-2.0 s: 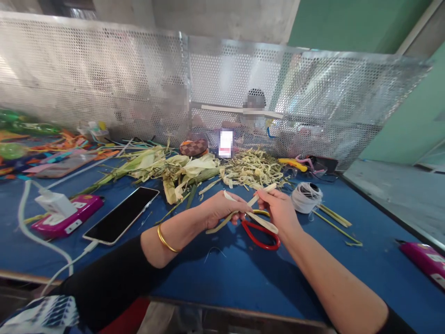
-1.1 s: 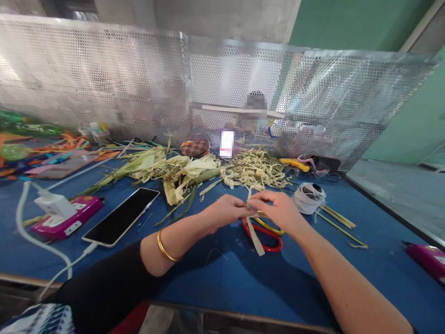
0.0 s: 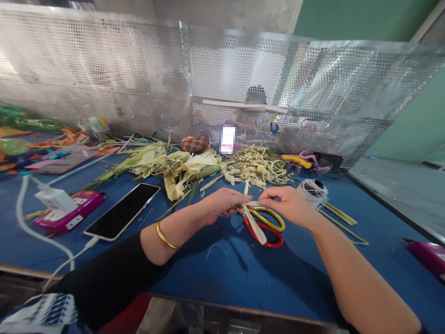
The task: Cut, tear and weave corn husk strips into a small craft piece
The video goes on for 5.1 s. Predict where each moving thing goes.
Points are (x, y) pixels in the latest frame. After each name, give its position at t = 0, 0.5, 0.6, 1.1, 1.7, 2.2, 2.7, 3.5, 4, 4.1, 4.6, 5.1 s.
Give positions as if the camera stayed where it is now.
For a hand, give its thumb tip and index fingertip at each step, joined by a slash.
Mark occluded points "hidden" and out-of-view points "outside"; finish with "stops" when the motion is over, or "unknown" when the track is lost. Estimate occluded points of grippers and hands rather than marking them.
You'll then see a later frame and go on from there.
woven corn husk strips: (247, 205) (242, 191) (242, 193) (245, 193) (241, 190) (239, 189) (248, 204) (246, 196) (244, 191) (244, 190) (245, 193) (246, 194)
left hand: (258, 196)/(251, 211) (244, 185)/(248, 194) (247, 188)/(245, 192) (254, 195)/(249, 195) (246, 192)/(245, 194) (242, 185)/(242, 191) (256, 198)/(253, 207) (251, 194)/(246, 201) (247, 188)/(245, 195) (247, 187)/(247, 193) (253, 188)/(253, 193) (254, 190)/(256, 195)
right hand: (259, 200)/(259, 208) (257, 196)/(249, 191) (244, 207)/(238, 199) (242, 209)/(241, 217) (248, 201)/(256, 214) (250, 200)/(255, 213) (255, 188)/(256, 194) (248, 200)/(251, 207) (252, 198)/(255, 206) (251, 198)/(254, 205) (254, 201)/(258, 205) unknown

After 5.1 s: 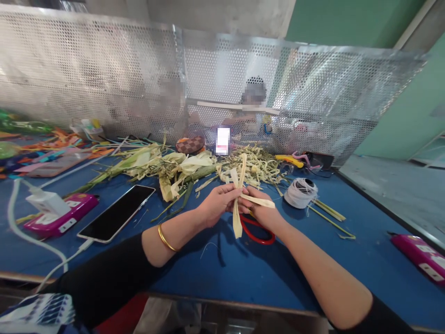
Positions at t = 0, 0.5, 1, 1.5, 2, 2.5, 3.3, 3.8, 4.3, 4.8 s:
woven corn husk strips: (239, 193) (242, 191) (235, 191) (237, 193) (240, 208) (241, 205) (235, 193) (233, 189) (239, 193) (245, 193)
left hand: (247, 189)/(249, 194) (245, 188)/(251, 193) (238, 186)/(239, 190) (236, 190)/(244, 195) (249, 213)/(250, 219) (252, 199)/(247, 209) (240, 188)/(236, 188) (239, 184)/(236, 187) (245, 192)/(243, 196) (240, 185)/(242, 191)

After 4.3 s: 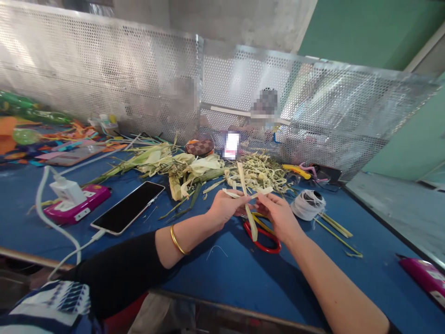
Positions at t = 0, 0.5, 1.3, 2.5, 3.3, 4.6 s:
woven corn husk strips: (248, 199) (254, 199) (253, 217) (242, 201) (243, 202) (248, 202)
left hand: (254, 198)/(252, 201) (250, 191)/(250, 196) (260, 219)/(253, 229) (244, 194)/(248, 203) (243, 200)/(247, 205) (250, 202)/(251, 202)
right hand: (256, 194)/(256, 201) (260, 192)/(262, 200) (257, 195)/(256, 199) (253, 201)/(253, 199) (249, 207)/(244, 205) (252, 198)/(254, 205)

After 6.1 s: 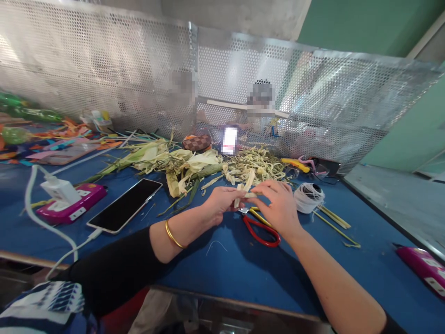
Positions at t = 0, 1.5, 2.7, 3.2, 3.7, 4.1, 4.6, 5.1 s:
woven corn husk strips: (243, 194) (244, 192) (246, 195) (246, 196) (247, 196) (248, 198) (250, 200) (252, 199)
left hand: (248, 193)/(248, 197) (246, 191)/(243, 192) (249, 195)/(245, 196) (249, 195)/(245, 195) (249, 197)/(247, 197) (250, 199)/(249, 201) stops
right hand: (252, 195)/(252, 194) (255, 191)/(256, 193) (259, 188)/(250, 187) (258, 187)/(252, 191) (252, 194)/(254, 199) (251, 196)/(254, 198) (249, 201)/(251, 198) (249, 199)/(251, 199)

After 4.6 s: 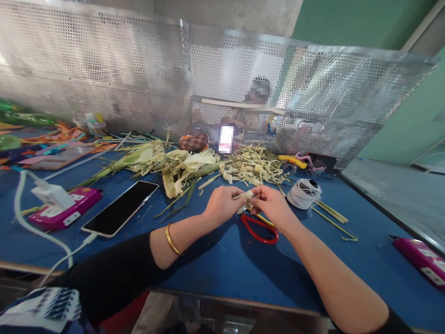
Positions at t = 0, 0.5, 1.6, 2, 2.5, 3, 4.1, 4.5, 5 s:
woven corn husk strips: (247, 199) (248, 197) (245, 196) (246, 199) (248, 206) (253, 212) (247, 201) (239, 191) (240, 191)
left hand: (246, 199)/(248, 201) (247, 200)/(249, 203) (245, 197)/(245, 200) (249, 201)/(248, 202) (248, 207)/(248, 211) (262, 216)/(253, 223) (252, 205)/(249, 210) (243, 198)/(243, 199) (248, 194)/(243, 200)
right hand: (246, 199)/(248, 196) (245, 198)/(248, 197) (252, 194)/(255, 196) (251, 197)/(254, 192) (249, 198)/(250, 202) (253, 190)/(255, 198) (255, 188)/(256, 196) (233, 211)/(228, 210) (234, 208)/(230, 208)

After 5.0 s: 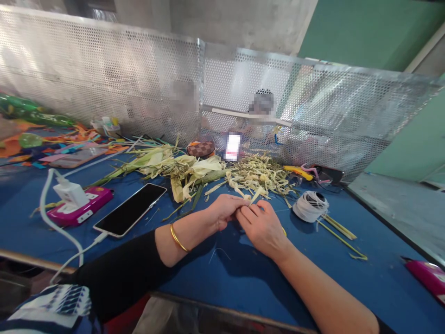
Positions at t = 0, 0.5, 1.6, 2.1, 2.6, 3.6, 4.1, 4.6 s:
woven corn husk strips: (248, 199) (246, 202) (242, 196) (245, 198) (248, 202) (253, 213) (250, 208) (253, 214)
left hand: (256, 202)/(250, 209) (254, 201)/(247, 206) (252, 196)/(250, 202) (253, 201)/(249, 206) (254, 195)/(253, 207) (262, 221)/(258, 230) (257, 198)/(258, 212) (261, 212)/(258, 221)
right hand: (241, 216)/(237, 216) (240, 221)/(233, 215) (251, 208)/(246, 204) (250, 207)/(258, 220) (258, 195)/(258, 207) (251, 203)/(256, 215) (274, 188)/(273, 190) (260, 196)/(258, 203)

